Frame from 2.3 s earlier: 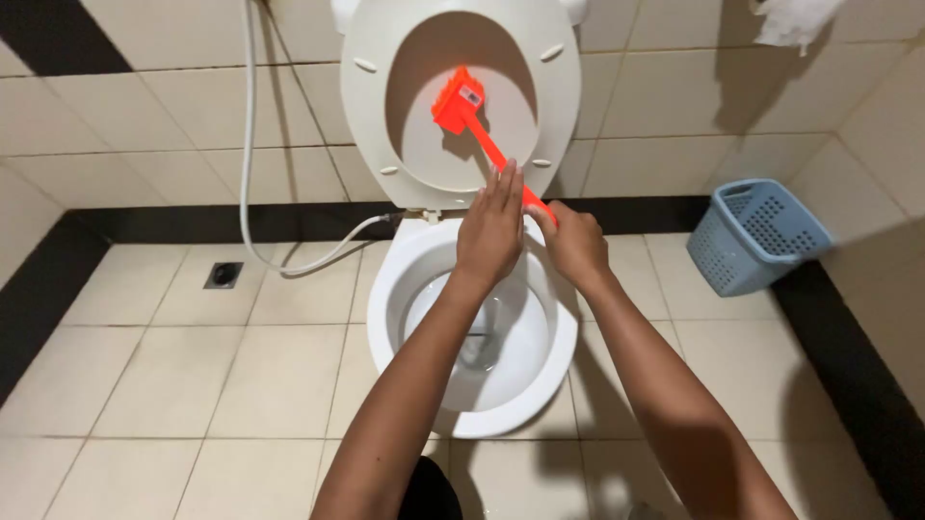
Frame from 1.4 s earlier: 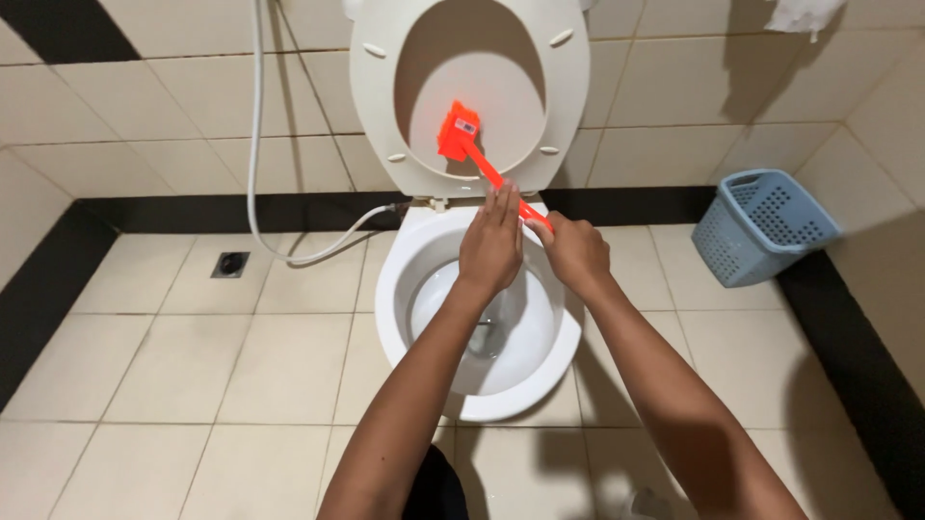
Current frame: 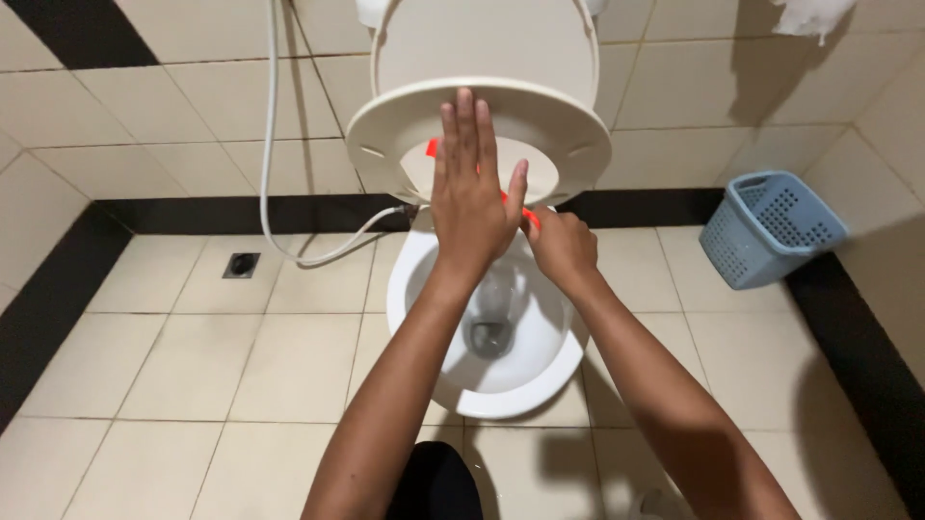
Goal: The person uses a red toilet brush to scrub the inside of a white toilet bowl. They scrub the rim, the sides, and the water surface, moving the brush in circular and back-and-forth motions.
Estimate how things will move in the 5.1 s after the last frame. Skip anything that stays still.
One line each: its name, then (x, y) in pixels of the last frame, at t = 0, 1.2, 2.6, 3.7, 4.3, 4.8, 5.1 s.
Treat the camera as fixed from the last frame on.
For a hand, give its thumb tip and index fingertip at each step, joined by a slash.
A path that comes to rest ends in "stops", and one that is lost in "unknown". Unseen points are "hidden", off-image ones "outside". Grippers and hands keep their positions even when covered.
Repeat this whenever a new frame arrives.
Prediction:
red toilet brush: (517, 209) (506, 185) (500, 168) (503, 130) (494, 117) (496, 117) (514, 158)
white toilet seat: (478, 144) (476, 103) (473, 199) stops
left hand: (522, 161)/(478, 102) (514, 82)/(475, 10) (467, 82)/(431, 30) (532, 212)/(542, 167) (524, 199)/(531, 155) (525, 202)/(533, 157) (550, 237)/(554, 193)
right hand: (521, 219)/(534, 226) (538, 222)/(553, 241) (534, 215)/(550, 237) (543, 189)/(554, 204) (533, 178)/(542, 193) (533, 179)/(542, 192) (556, 213)/(571, 232)

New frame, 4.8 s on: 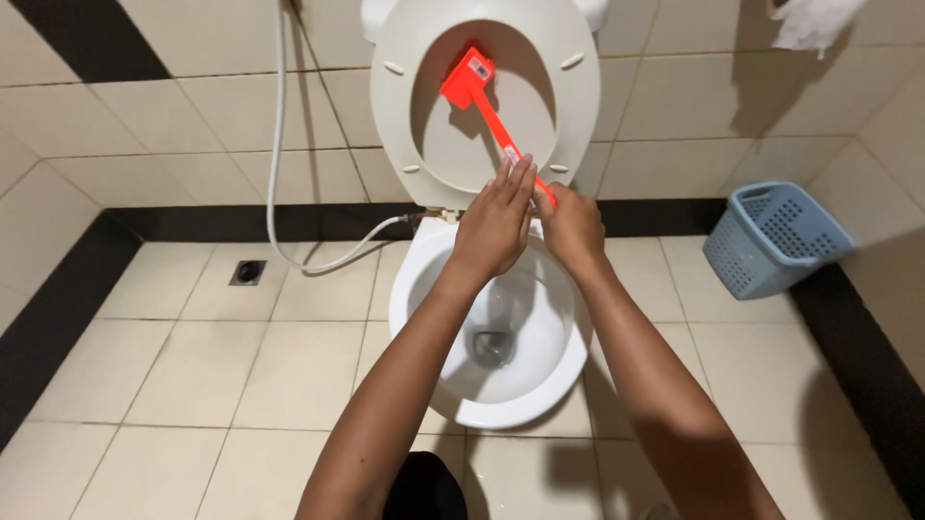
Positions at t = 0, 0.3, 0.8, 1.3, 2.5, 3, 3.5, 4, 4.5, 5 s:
red toilet brush: (496, 127) (513, 167) (498, 244) (472, 248) (451, 274) (453, 278) (461, 263) (448, 280) (471, 265) (476, 263)
left hand: (525, 210)/(532, 166) (548, 244)/(553, 202) (552, 300)/(545, 262) (510, 288)/(506, 252) (501, 303)/(496, 270) (498, 307)/(496, 272) (503, 293)/(503, 261) (491, 320)/(492, 282) (508, 293)/(507, 260) (525, 288)/(518, 251)
right hand: (532, 187)/(541, 200) (554, 220)/(569, 239) (557, 289)/(565, 309) (515, 284)/(505, 259) (506, 290)/(498, 276) (507, 295)/(500, 277) (508, 284)/(508, 268) (501, 304)/(496, 282) (515, 286)/(514, 271) (532, 277)/(524, 261)

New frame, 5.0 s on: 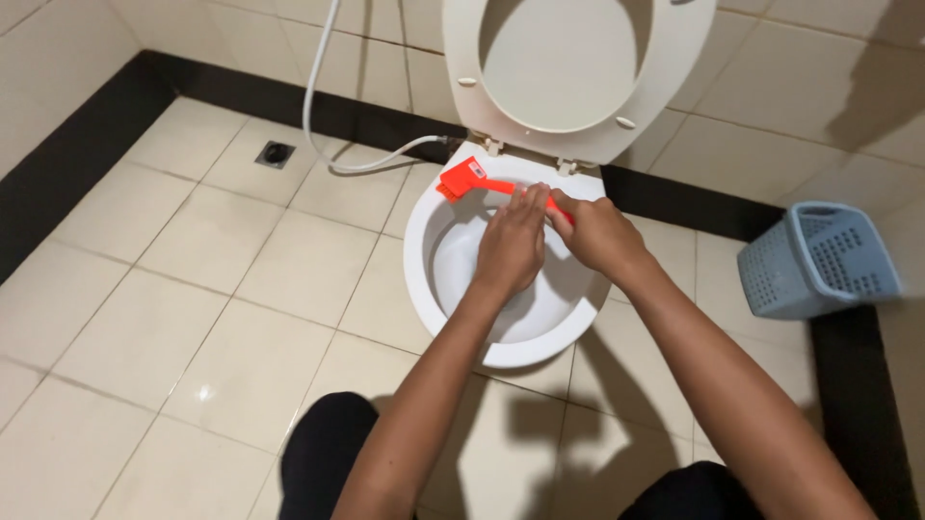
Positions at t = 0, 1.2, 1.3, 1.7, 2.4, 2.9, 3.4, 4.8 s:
red toilet brush: (499, 186) (487, 224) (491, 230) (486, 235) (514, 281) (485, 268) (492, 264) (509, 172)
left hand: (540, 225)/(544, 185) (547, 255)/(540, 212) (551, 261)/(542, 220) (549, 265)/(540, 220) (590, 315)/(576, 264) (552, 296)/(536, 251) (564, 291)/(547, 250) (550, 210)/(546, 166)
right hand: (550, 214)/(547, 196) (558, 237)/(544, 215) (565, 243)/(548, 222) (564, 242)/(547, 219) (603, 276)/(576, 253) (569, 265)/(542, 245) (575, 261)/(550, 241) (566, 197)/(559, 179)

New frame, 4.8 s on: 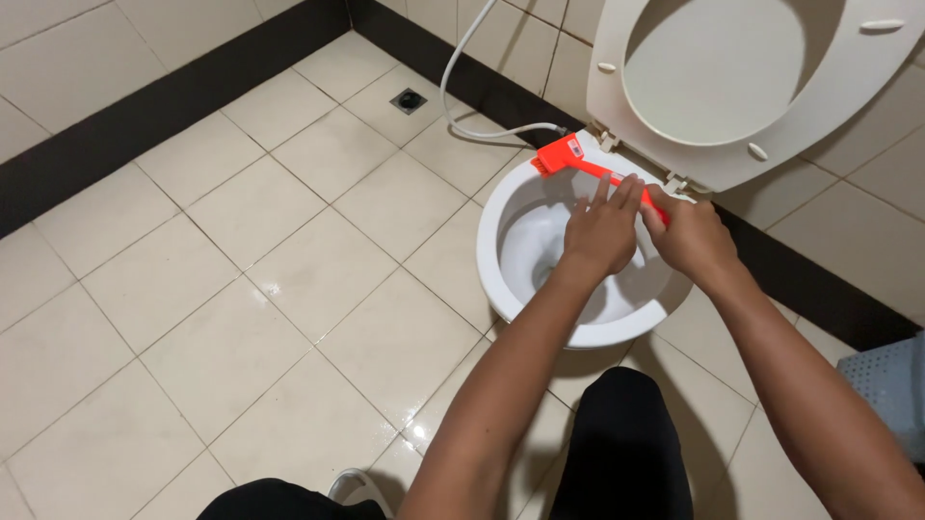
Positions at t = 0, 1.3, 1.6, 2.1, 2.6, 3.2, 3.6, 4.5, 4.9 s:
red toilet brush: (596, 170) (576, 195) (561, 201) (616, 197) (637, 216) (647, 234) (628, 226) (665, 257) (680, 283)
left hand: (623, 221)/(635, 178) (611, 253)/(616, 206) (589, 265)/(601, 218) (626, 257)/(649, 217) (633, 274)/(668, 239) (639, 291)/(672, 259) (614, 275)/(642, 240) (655, 317)/(691, 288) (671, 343)/(709, 310)
right hand: (643, 210)/(643, 192) (626, 236)/(627, 219) (607, 247)/(610, 230) (642, 246)/(655, 237) (655, 267)/(670, 258) (654, 284)/(672, 284) (624, 267)/(644, 269) (672, 314)/(689, 316) (690, 339)/(703, 340)

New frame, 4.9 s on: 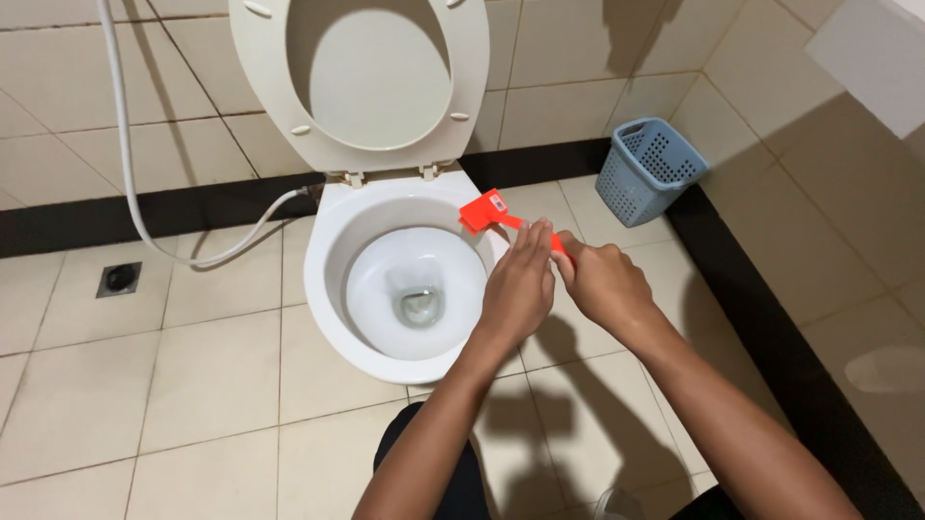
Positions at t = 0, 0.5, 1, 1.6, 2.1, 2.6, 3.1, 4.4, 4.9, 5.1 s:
red toilet brush: (513, 222) (484, 197) (519, 235) (519, 229) (540, 248) (509, 217) (546, 250) (481, 201) (501, 215) (506, 224)
left hand: (545, 266)/(544, 224) (510, 238)/(511, 204) (552, 278)/(551, 238) (554, 271)/(552, 234) (582, 291)/(581, 251) (541, 256)/(538, 218) (582, 300)/(587, 256) (510, 238)/(504, 203) (528, 261)/(529, 222) (538, 269)/(539, 231)
right hand: (555, 255)/(560, 246) (519, 233)/(530, 223) (564, 270)/(569, 263) (563, 266)/(569, 257) (591, 277)/(595, 272) (551, 248)/(554, 238) (595, 286)/(597, 276) (509, 229)/(520, 225) (536, 250)/(542, 240) (546, 260)/(553, 251)

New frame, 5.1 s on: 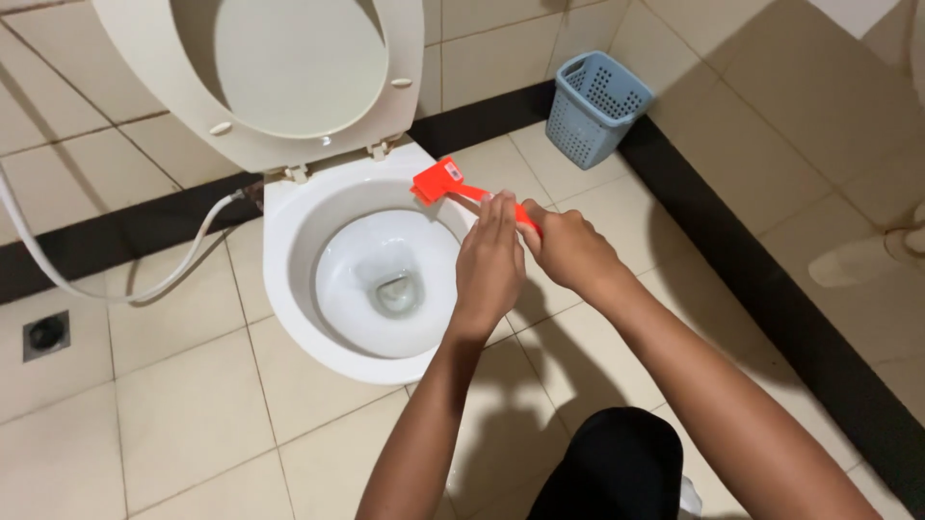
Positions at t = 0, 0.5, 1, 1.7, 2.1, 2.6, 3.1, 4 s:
red toilet brush: (473, 194) (464, 171) (480, 188) (530, 267) (532, 312) (452, 366) (420, 368) (344, 360)
left hand: (513, 236)/(509, 196) (496, 208)/(493, 169) (520, 226)/(513, 183) (588, 296)/(574, 256) (602, 329)/(577, 294) (524, 365)/(490, 338) (487, 369)/(453, 344) (408, 362)/(369, 339)
right hand: (520, 227)/(526, 216) (502, 197)/(509, 189) (531, 215)/(532, 201) (605, 282)/(590, 265) (619, 320)/(588, 296) (540, 365)/(507, 338) (498, 367)/(478, 339) (406, 359)/(400, 331)

